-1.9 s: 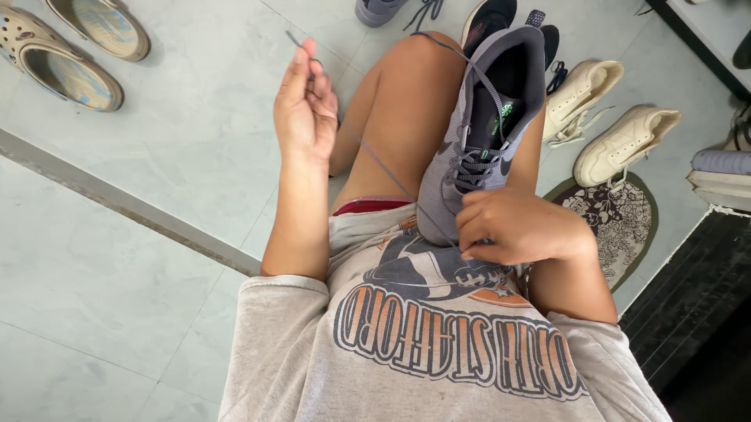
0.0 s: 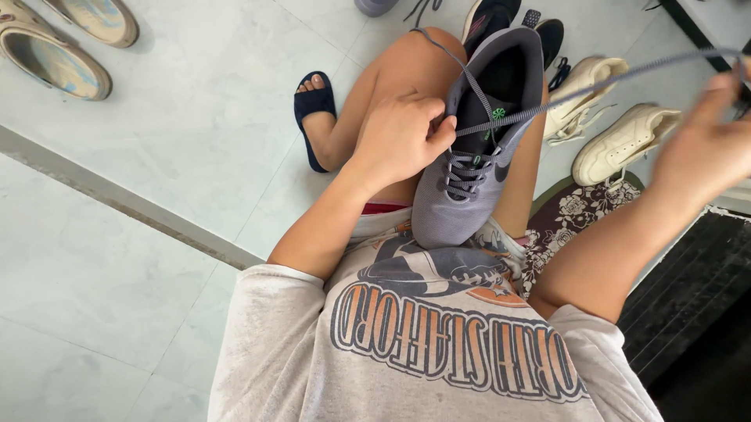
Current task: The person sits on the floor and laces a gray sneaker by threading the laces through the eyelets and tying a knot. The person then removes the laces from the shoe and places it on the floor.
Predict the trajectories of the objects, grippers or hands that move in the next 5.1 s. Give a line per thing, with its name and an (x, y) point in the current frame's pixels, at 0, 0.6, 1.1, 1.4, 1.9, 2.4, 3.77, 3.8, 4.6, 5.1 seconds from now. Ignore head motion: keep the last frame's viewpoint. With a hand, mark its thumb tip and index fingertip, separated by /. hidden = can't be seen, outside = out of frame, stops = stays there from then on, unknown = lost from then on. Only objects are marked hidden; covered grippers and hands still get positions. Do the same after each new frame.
gray sneaker: (479, 141) (483, 141) (482, 144) (487, 143) (493, 139) (488, 140) (486, 142) (486, 143) (498, 141) (491, 145)
gray shoelace: (516, 117) (456, 153) (452, 148) (460, 143) (517, 113) (480, 170) (478, 161) (477, 162) (498, 129) (484, 165)
left hand: (453, 121)/(430, 128) (437, 175)/(426, 176) (399, 113)/(420, 107) (466, 173)/(438, 108) (480, 171)/(457, 115) (480, 171)/(459, 114) (470, 178)/(459, 118) (475, 188)/(460, 116) (483, 166)/(475, 112) (481, 140)/(475, 129)
right hand: (728, 72)/(745, 54) (482, 136)/(488, 130) (498, 126)/(503, 119) (500, 124)/(510, 119) (641, 71)/(653, 69) (487, 144)/(492, 134) (502, 118)/(496, 110) (504, 115)/(499, 108) (553, 105)/(568, 90) (514, 145)/(521, 134)

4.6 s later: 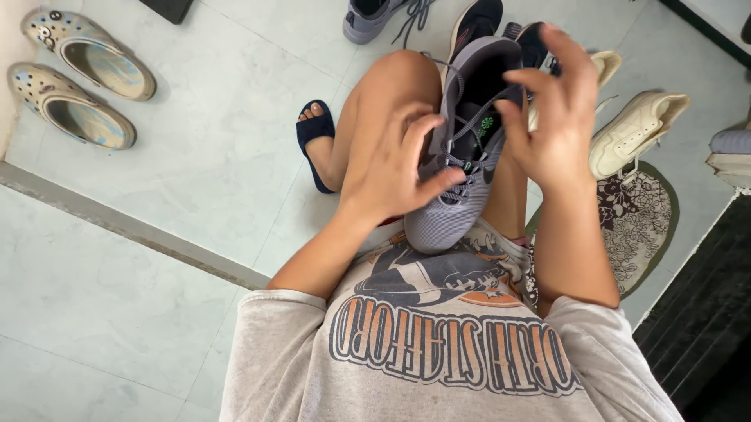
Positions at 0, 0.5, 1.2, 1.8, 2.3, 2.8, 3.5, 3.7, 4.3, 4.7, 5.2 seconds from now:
gray sneaker: (465, 145) (461, 150) (454, 153) (455, 147) (458, 144) (463, 149) (464, 149) (459, 149) (453, 147) (465, 147) (453, 134)
gray shoelace: (465, 135) (457, 170) (456, 137) (425, 140) (426, 141) (460, 154) (469, 155) (464, 151) (453, 146) (492, 152) (534, 146)
left hand: (456, 171)/(438, 122) (451, 147)/(443, 137) (455, 112)/(451, 106) (347, 111)/(342, 72) (389, 123)/(367, 91) (443, 154)/(429, 149) (438, 158)/(432, 151) (433, 131)/(418, 129) (403, 113)/(392, 113) (483, 158)/(473, 137) (508, 171)/(531, 140)
right hand: (511, 106)/(520, 90) (483, 147)/(486, 136) (466, 148)/(477, 141) (460, 133)/(445, 112) (462, 124)/(458, 110) (486, 150)/(500, 146) (523, 159)/(538, 163) (519, 156)/(532, 155) (523, 153)/(533, 155) (533, 159)/(543, 157) (579, 147)/(591, 140)

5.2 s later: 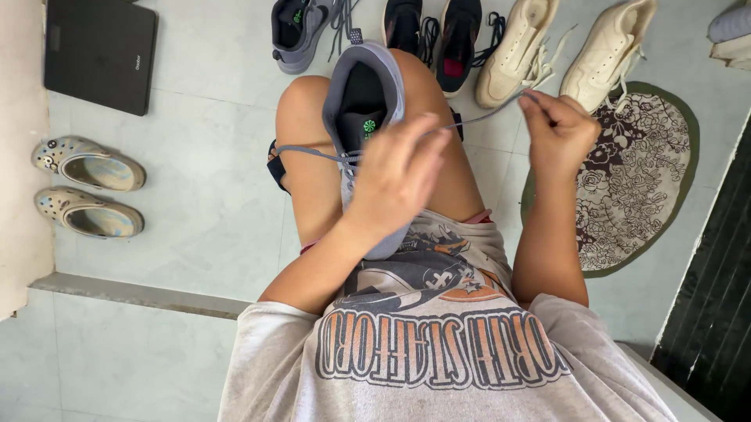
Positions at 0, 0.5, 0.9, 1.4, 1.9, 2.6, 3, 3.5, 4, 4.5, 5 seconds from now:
gray sneaker: (366, 147) (368, 148) (368, 146) (373, 150) (378, 153) (374, 153) stops
gray shoelace: (464, 122) (475, 157) (472, 158) (397, 171) (387, 161) (390, 154) (391, 152) (387, 163) (394, 170) (364, 138) (388, 163)
left hand: (436, 160)/(438, 126) (448, 195)/(457, 174) (438, 202)/(442, 178) (364, 138)/(367, 133) (380, 148)/(384, 135) (390, 145)/(382, 139) (388, 149)/(381, 139) (386, 151)/(385, 137) (379, 148)/(379, 142) (261, 75)/(266, 81) (374, 149)/(373, 135)
right hand: (521, 102)/(529, 91) (575, 99)/(575, 83) (627, 55)/(631, 39) (416, 143)/(422, 140) (403, 150)/(412, 144) (403, 153)/(402, 141) (403, 144)/(409, 141) (398, 146)/(405, 142) (398, 145)/(386, 116) (405, 126)/(400, 129) (406, 122)/(400, 125)

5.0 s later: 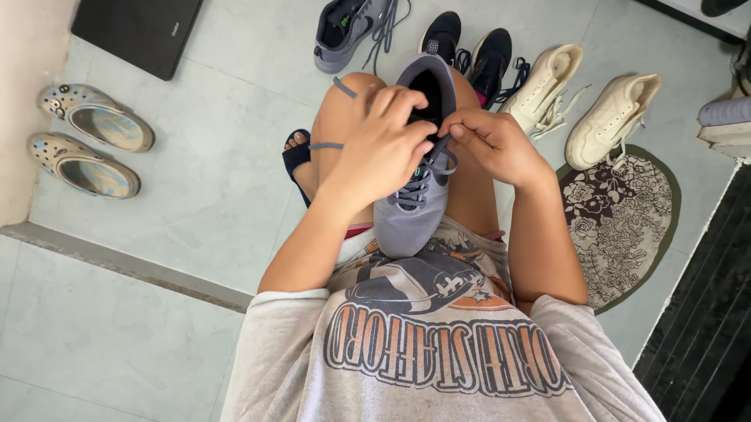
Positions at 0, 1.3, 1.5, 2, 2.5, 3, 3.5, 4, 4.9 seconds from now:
gray sneaker: (418, 157) (421, 144) (420, 148) (428, 149) (431, 149) (434, 145) (438, 144) (433, 147) (428, 155)
gray shoelace: (432, 162) (410, 132) (399, 133) (378, 148) (437, 192) (412, 191) (401, 183) (410, 177) (412, 157)
left hand: (421, 146)/(424, 133) (371, 109)/(379, 105) (351, 112)/(367, 109) (325, 114)/(335, 106) (427, 220)/(420, 225) (411, 197)/(417, 190) (403, 200)/(405, 171) (404, 194)/(409, 180) (402, 149)/(398, 147)
right hand: (453, 129)/(445, 131) (456, 108)/(460, 103) (432, 119)/(425, 112) (422, 124)/(435, 124) (480, 132)/(463, 144) (426, 178)/(419, 177) (408, 192)/(407, 174) (412, 177)/(414, 170) (426, 136)/(435, 134)

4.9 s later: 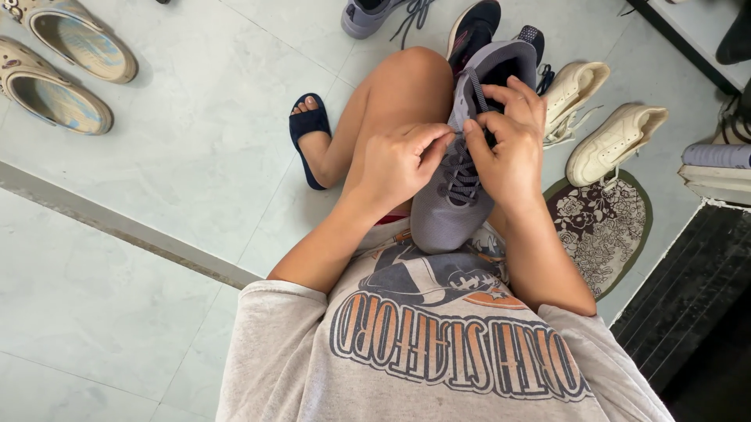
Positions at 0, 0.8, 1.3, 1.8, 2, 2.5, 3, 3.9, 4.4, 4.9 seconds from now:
gray shoelace: (460, 147) (464, 150) (464, 154) (463, 153) (461, 153) (455, 146) (467, 146) (484, 105) (490, 110) (478, 139)
left hand: (451, 136)/(448, 133) (454, 143)/(443, 149) (452, 140)/(441, 142) (453, 138)/(440, 141) (452, 139)/(440, 144) (445, 132)/(438, 139) (466, 114)/(443, 113) (455, 109)/(433, 122) (466, 145)/(464, 129) (478, 130)/(475, 115)
right hand: (469, 126)/(477, 127) (472, 131)/(475, 130) (475, 133)/(474, 126) (473, 130)/(475, 121) (474, 144)/(473, 122) (465, 147)/(465, 128) (470, 140)/(474, 129) (539, 78)/(543, 74) (522, 111)/(537, 103) (494, 153)/(499, 143)

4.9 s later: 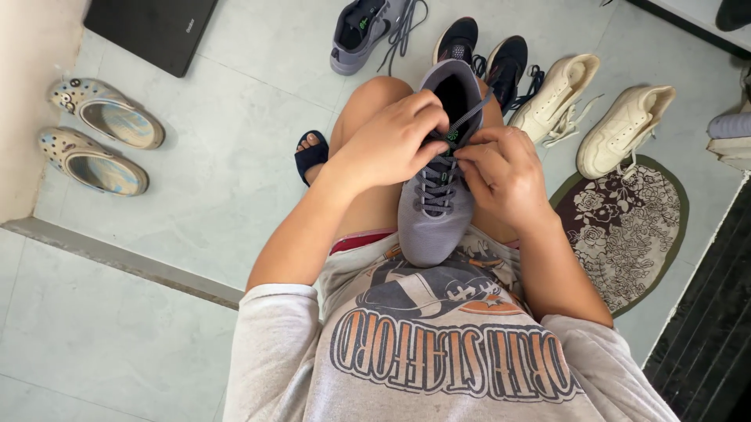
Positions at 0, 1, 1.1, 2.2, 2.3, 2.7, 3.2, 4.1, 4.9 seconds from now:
gray sneaker: (441, 164) (443, 166) (443, 166) (441, 167) (441, 169) (423, 157) (426, 150) (432, 159) (433, 163)
gray shoelace: (446, 152) (445, 154) (444, 154) (479, 147) (483, 151) (434, 154) (517, 178) (447, 150) (445, 152)
left hand: (443, 144)/(438, 131) (422, 134)/(425, 124) (427, 136)/(424, 122) (467, 161)/(453, 145) (479, 161)/(467, 136) (521, 177)/(537, 139) (488, 198)/(488, 195) (438, 141)/(450, 129) (441, 143)/(450, 135)
right hand: (466, 162)/(466, 152) (462, 144)/(468, 138) (461, 146)/(469, 140) (526, 145)/(532, 130) (537, 145)/(543, 132) (567, 127)/(567, 117) (641, 121)/(644, 104) (465, 148)/(468, 146) (460, 143)/(474, 116)

